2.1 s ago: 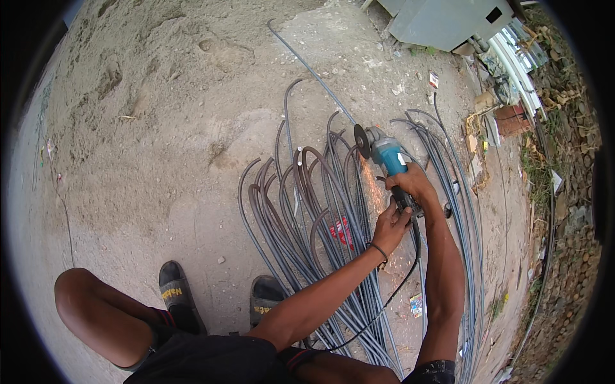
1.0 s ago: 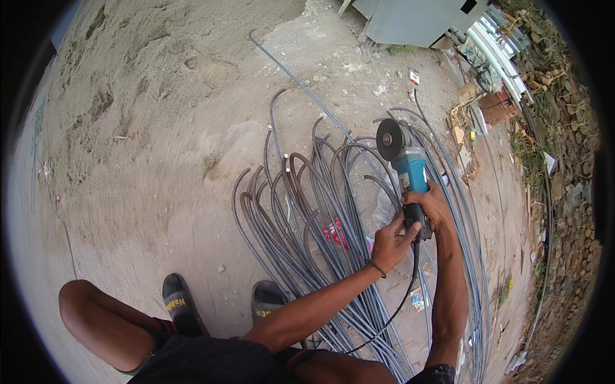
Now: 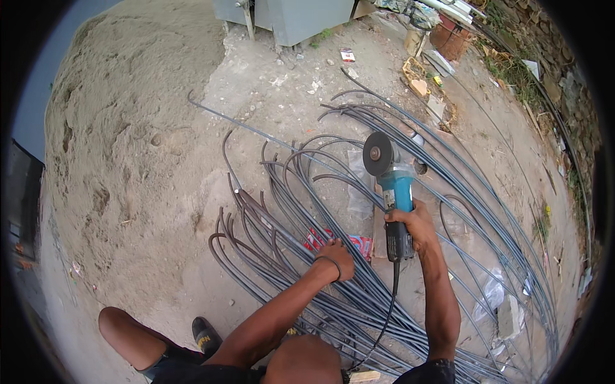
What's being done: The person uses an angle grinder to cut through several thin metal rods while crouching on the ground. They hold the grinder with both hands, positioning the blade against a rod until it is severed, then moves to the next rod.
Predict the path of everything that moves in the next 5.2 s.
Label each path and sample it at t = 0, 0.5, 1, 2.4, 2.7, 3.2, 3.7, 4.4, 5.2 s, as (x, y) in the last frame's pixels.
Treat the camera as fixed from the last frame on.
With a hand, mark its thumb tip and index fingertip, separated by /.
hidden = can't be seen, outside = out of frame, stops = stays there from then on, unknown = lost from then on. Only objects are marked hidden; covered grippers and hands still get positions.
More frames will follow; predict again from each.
teal corded angle grinder: (396, 190) (404, 211) (425, 229) (313, 216) (365, 198) (426, 128) hidden hidden hidden
left hand: (352, 265)/(340, 255) (383, 255)/(379, 241) (387, 303)/(379, 265) (295, 303)/(276, 264) (339, 295)/(329, 246) (362, 344)/(346, 301) unknown
right hand: (389, 216)/(393, 206) (396, 231)/(393, 225) (413, 243)/(400, 239) (288, 244)/(303, 226) (344, 223)/(350, 214) (417, 110)/(426, 127) unknown

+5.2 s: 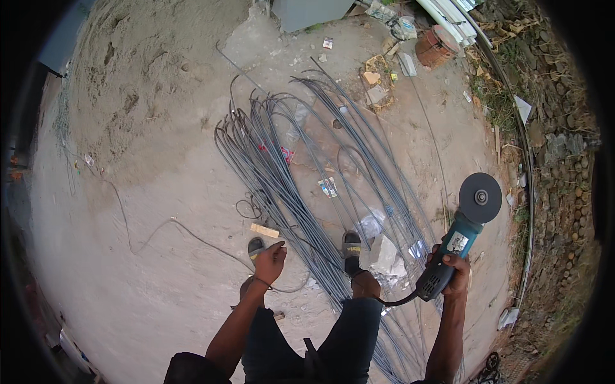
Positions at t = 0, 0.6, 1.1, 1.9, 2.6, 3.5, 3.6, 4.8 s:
teal corded angle grinder: (459, 240) (393, 165) (384, 157) (362, 149) stops
left hand: (282, 249)/(279, 243) (354, 187)/(350, 183) (359, 168)/(358, 170) (363, 170)/(364, 167) (366, 169)/(365, 167) stops
right hand: (445, 256)/(442, 238) (390, 179)/(392, 171) (381, 168)/(383, 161) (364, 162)/(366, 155) stops

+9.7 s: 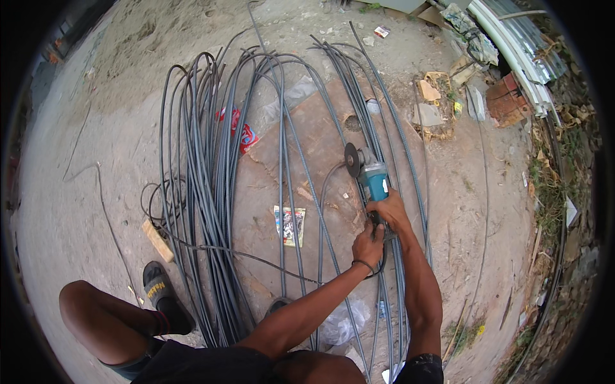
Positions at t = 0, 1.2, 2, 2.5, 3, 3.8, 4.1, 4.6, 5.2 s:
left hand: (381, 225)/(373, 219) (387, 229)/(374, 218) stops

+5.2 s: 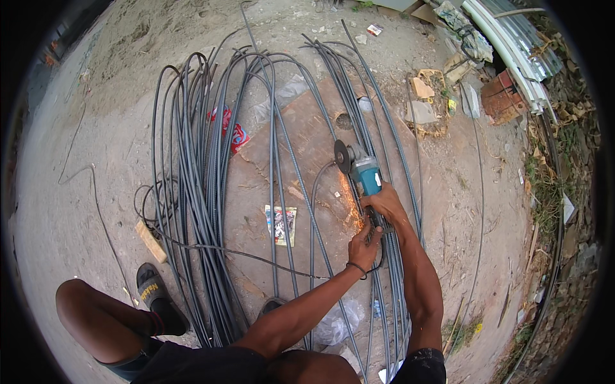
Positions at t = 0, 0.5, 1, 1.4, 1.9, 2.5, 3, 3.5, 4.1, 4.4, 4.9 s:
left hand: (380, 229)/(369, 217) (379, 230)/(367, 218) (379, 229)/(367, 216) (379, 229)/(366, 216) (381, 229)/(367, 217) (380, 228)/(366, 216) (381, 229)/(367, 216) (378, 228)/(365, 216) (380, 229)/(367, 216) (377, 229)/(366, 220) (337, 244)/(332, 245)

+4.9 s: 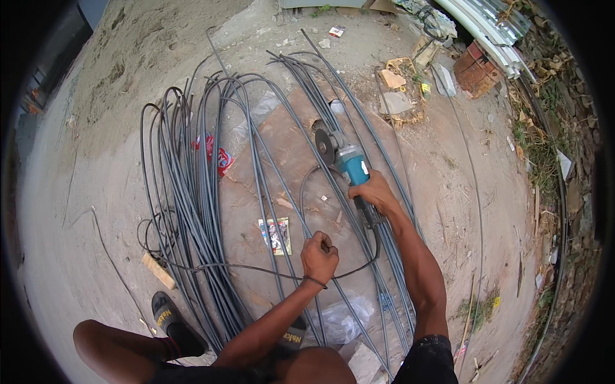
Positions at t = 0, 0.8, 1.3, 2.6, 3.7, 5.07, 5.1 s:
teal corded angle grinder: (354, 168) (347, 179) (346, 177) (349, 181) stops
left hand: (332, 245)/(327, 247) (367, 228)/(354, 215) (367, 227)/(357, 219) (374, 232)/(359, 222) (376, 230)/(362, 224) stops
right hand: (352, 194)/(359, 182) (346, 203)/(357, 191) (345, 202)/(357, 190) (348, 206)/(358, 194) stops

